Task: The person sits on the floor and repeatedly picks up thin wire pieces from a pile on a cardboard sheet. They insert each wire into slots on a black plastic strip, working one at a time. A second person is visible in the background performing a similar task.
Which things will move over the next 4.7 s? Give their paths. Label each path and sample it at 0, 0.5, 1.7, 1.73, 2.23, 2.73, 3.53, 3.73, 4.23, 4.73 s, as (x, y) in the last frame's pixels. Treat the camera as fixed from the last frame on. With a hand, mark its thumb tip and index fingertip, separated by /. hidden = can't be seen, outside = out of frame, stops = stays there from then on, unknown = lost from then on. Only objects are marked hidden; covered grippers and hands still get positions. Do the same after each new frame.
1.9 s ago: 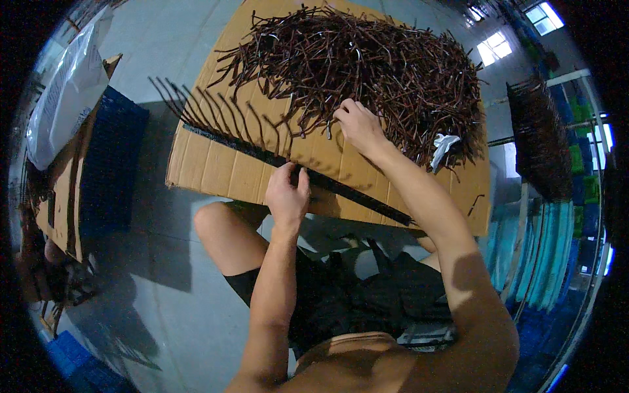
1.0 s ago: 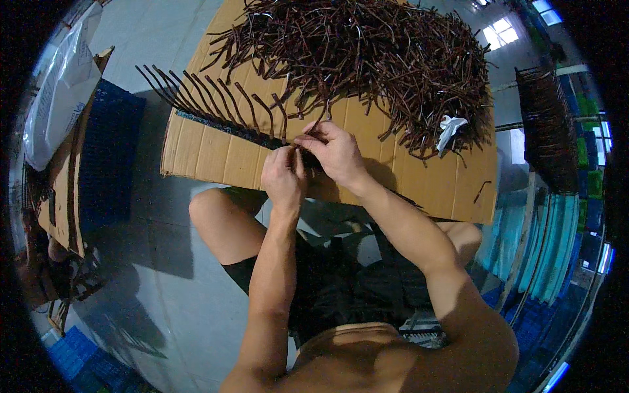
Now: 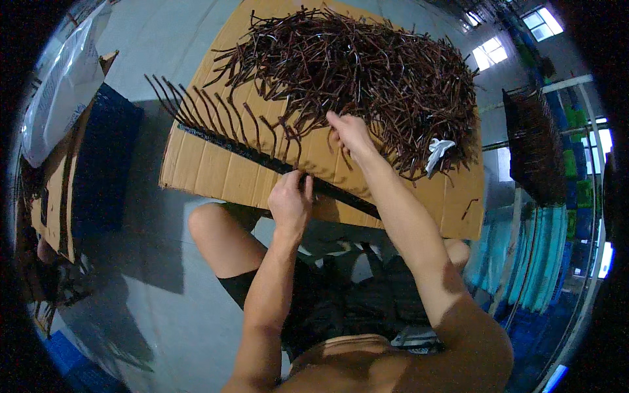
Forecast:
long black slotted plastic strip: (272, 163) (270, 164) (276, 162) (275, 162) (266, 158) (270, 160) (272, 163) (272, 161) (262, 156) (260, 154)
thin bent brown wire: (287, 140) (286, 141) (283, 135) (281, 135) (273, 131) hidden hidden hidden hidden hidden
thin bent brown wire: (341, 140) (338, 138) (311, 145) (309, 144) (300, 143) (291, 146) hidden hidden hidden hidden
thin bent brown wire: hidden hidden (337, 163) (336, 163) (333, 141) (304, 150) (294, 146) (297, 144) stops
thin bent brown wire: hidden hidden hidden hidden hidden hidden (363, 137) (359, 133) (336, 146) (337, 146)
thin bent brown wire: hidden hidden hidden hidden hidden hidden (352, 150) (353, 150) (344, 168) (328, 179)
right hand: (327, 116)/(331, 132) (326, 148)/(331, 152) (332, 148)/(322, 140) (335, 148)/(325, 141) (323, 153)/(324, 146) (311, 167)/(310, 158) (355, 141)/(358, 133) (352, 135)/(357, 130) (323, 159)/(321, 158) (311, 168)/(316, 165)

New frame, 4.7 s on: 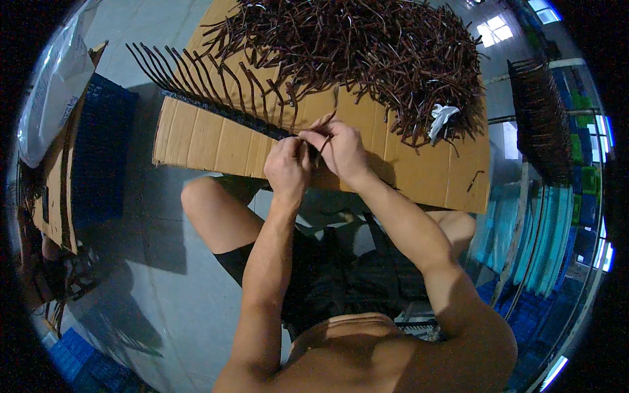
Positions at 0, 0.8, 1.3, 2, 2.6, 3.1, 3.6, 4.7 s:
long black slotted plastic strip: (253, 123) (254, 124) (256, 127) (257, 128) (250, 126) (242, 122) stops
thin bent brown wire: (332, 110) (314, 113) (310, 118) (282, 117) hidden hidden hidden hidden
thin bent brown wire: (324, 144) (317, 141) (348, 107) (295, 120) (290, 116) (290, 114) (289, 114) hidden
thin bent brown wire: hidden hidden hidden hidden (344, 128) (336, 102) (325, 111) (287, 115)
left hand: (304, 143)/(299, 142) (303, 143)/(297, 141) (316, 148)/(306, 144) (297, 143)/(290, 145) stops
right hand: (305, 134)/(311, 131) (305, 133)/(309, 128) (335, 116)/(330, 111) (348, 120)/(349, 110) (364, 113)/(359, 103) (331, 122)/(331, 117) (306, 133)/(308, 130) (346, 116)/(338, 109)

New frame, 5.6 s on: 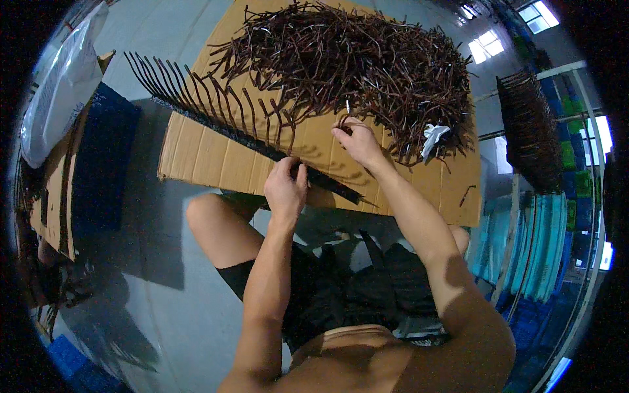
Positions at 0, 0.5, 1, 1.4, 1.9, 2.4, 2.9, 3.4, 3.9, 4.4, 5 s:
long black slotted plastic strip: (240, 138) (234, 135) (234, 135) (234, 135) (233, 136) (234, 135) (233, 136) (228, 133) (229, 134) (224, 132) (223, 130)
thin bent brown wire: (342, 121) (329, 141) (303, 141) (307, 139) (304, 143) (285, 140) hidden hidden hidden hidden hidden
thin bent brown wire: (356, 125) (345, 133) (316, 143) (350, 140) (348, 139) (297, 141) (302, 139) (299, 140) (285, 140) hidden hidden
thin bent brown wire: hidden hidden hidden hidden hidden hidden (342, 122) (342, 136) (297, 145) stops
thin bent brown wire: hidden hidden hidden hidden hidden hidden hidden hidden hidden (323, 128) (343, 137)
right hand: (334, 131)/(334, 128) (309, 155)/(310, 149) (303, 160)/(304, 153) (322, 157)/(323, 148) (319, 159)/(320, 154) (345, 127)/(334, 118) (339, 126)/(337, 122) (319, 156)/(322, 153) (328, 148)/(322, 141) (339, 131)/(337, 126) (327, 151)/(327, 148)

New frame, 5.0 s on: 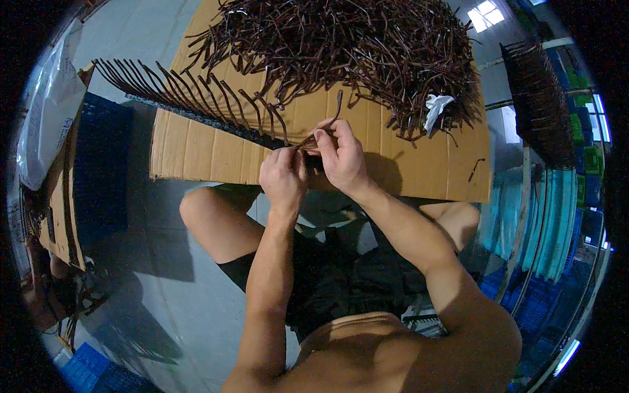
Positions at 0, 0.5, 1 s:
thin bent brown wire: (335, 114) (299, 128) (280, 125)
right hand: (318, 132)/(319, 127) (303, 145)/(303, 138) (346, 94)/(339, 85)

